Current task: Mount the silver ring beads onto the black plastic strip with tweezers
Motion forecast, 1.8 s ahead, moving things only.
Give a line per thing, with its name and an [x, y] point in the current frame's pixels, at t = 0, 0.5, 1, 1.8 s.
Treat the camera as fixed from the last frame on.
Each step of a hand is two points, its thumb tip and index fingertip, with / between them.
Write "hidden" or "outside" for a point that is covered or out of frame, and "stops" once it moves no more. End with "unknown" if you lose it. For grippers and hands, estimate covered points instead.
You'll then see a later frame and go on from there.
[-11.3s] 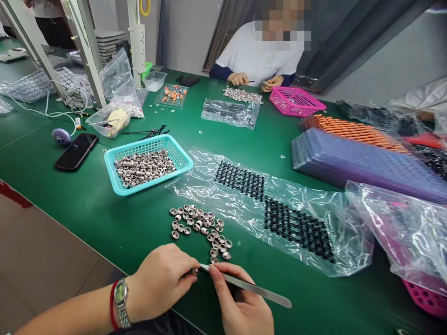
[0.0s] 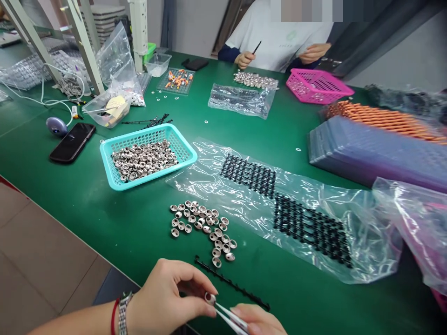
black plastic strip: [230, 283] [230, 283] [230, 283] [205, 266]
silver ring bead: [210, 298] [162, 197] hidden hidden
left hand: [227, 320]/[217, 302] [166, 208]/[166, 199] [171, 227]/[174, 231] [193, 272]/[193, 283]

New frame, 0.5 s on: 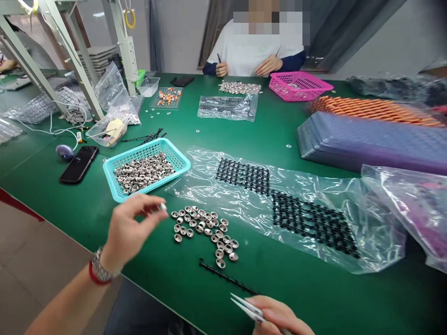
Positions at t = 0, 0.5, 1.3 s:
black plastic strip: [228, 278] [228, 278] [206, 267]
left hand: [167, 216]/[166, 208] [176, 235]/[179, 239] [199, 277]/[201, 288]

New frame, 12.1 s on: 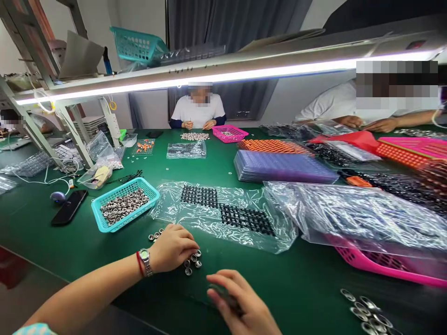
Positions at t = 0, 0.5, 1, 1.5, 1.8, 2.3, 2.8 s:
metal tweezers: [230, 301] [273, 319] outside outside outside outside [269, 312]
black plastic strip: hidden [211, 303] [223, 304] [197, 302] [196, 303] [210, 289] [194, 275]
left hand: [196, 251]/[197, 251] [206, 266]/[206, 267] [212, 321]/[213, 331] outside outside [219, 320]/[228, 328] [192, 296]/[196, 307]
right hand: [221, 287]/[211, 281] [236, 297]/[233, 302] [250, 304]/[256, 321] [249, 306]/[252, 321] [247, 315]/[243, 318] [250, 310]/[252, 322] [226, 288]/[226, 300]

